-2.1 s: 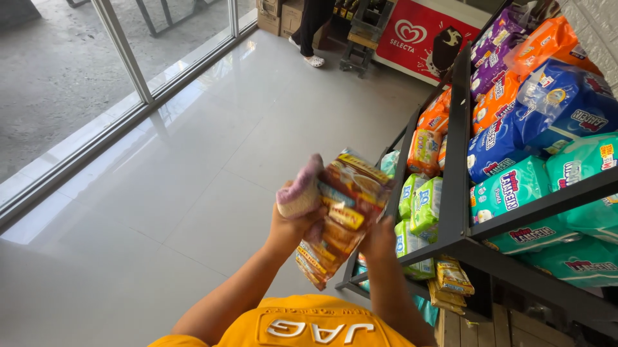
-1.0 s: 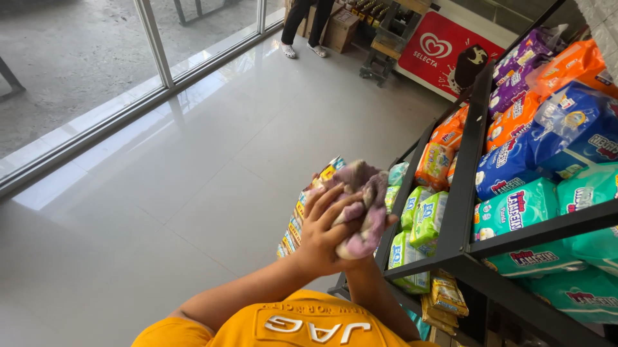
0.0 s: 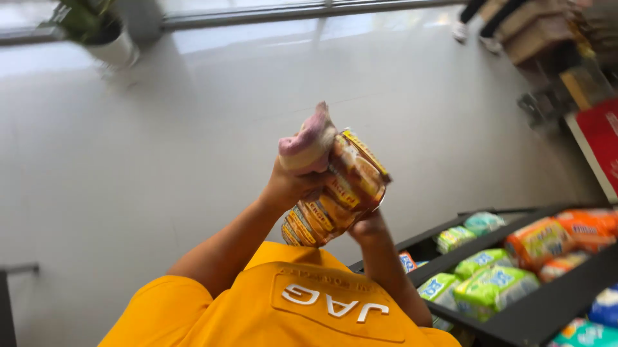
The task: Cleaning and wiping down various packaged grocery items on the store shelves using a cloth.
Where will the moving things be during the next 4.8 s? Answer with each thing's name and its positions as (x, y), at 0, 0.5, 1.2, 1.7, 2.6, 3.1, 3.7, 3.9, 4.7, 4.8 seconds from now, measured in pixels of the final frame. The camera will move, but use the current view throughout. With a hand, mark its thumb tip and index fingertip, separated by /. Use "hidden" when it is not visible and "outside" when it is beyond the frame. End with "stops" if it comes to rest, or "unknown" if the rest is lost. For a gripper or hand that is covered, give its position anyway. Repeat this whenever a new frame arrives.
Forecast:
purple and cream cloth: (309, 145) (268, 172) (87, 80) outside (351, 3) outside outside outside outside outside
strip of brown Energen sachets: (340, 191) (244, 133) (145, 90) (230, 76) (364, 8) (299, 26) outside outside outside outside
left hand: (333, 178)/(318, 147) (277, 201)/(261, 166) (130, 111)/(105, 73) (200, 14)/outside (333, 35)/(363, 5) outside outside outside outside outside
right hand: (372, 199)/(356, 169) (314, 136)/(253, 130) (209, 68)/(159, 47) (240, 89)/(232, 61) (366, 78)/(361, 42) (350, 71)/(358, 42) (311, 8)/outside outside outside outside

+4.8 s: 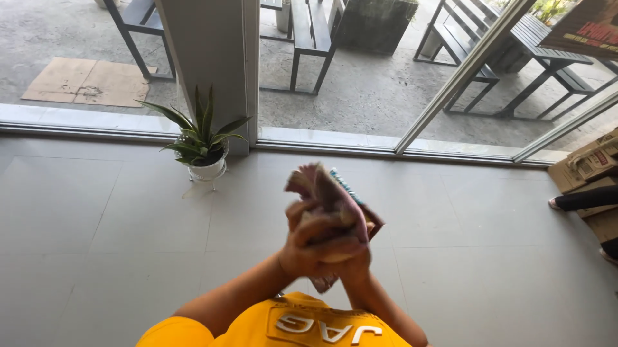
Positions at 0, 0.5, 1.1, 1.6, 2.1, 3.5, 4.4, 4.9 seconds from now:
purple and cream cloth: (330, 207) (370, 232) (385, 221) (449, 249) (441, 248) outside (469, 260) (485, 240)
strip of brown Energen sachets: (363, 217) (319, 229) (416, 232) (445, 227) (446, 303) outside (472, 325) (431, 304)
left hand: (359, 248)/(360, 239) (388, 274)/(372, 259) (379, 261)/(385, 236) (432, 283)/(444, 265) (428, 283)/(454, 248) outside (474, 311)/(482, 268) (493, 280)/(479, 246)
right hand: (372, 226)/(336, 199) (407, 267)/(363, 221) (448, 277)/(416, 220) (448, 307)/(444, 256) (487, 343)/(506, 310) outside outside/(523, 344) (474, 326)/(479, 284)

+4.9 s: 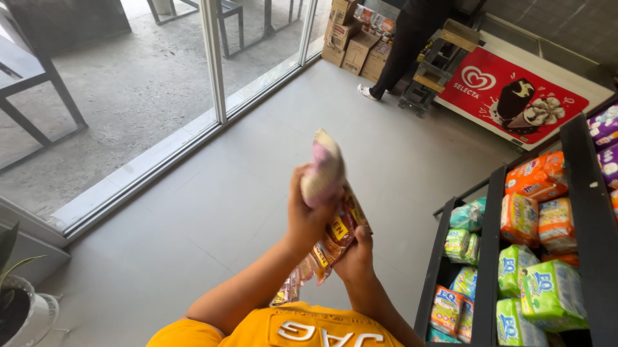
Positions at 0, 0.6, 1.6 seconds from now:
purple and cream cloth: (323, 171) (289, 182) (186, 213)
strip of brown Energen sachets: (332, 239) (315, 231) (245, 220)
left hand: (349, 194)/(324, 178) (299, 206)/(290, 182) (214, 213)/(179, 210)
right hand: (363, 228)/(344, 195) (338, 225)/(316, 187) (262, 217)/(222, 184)

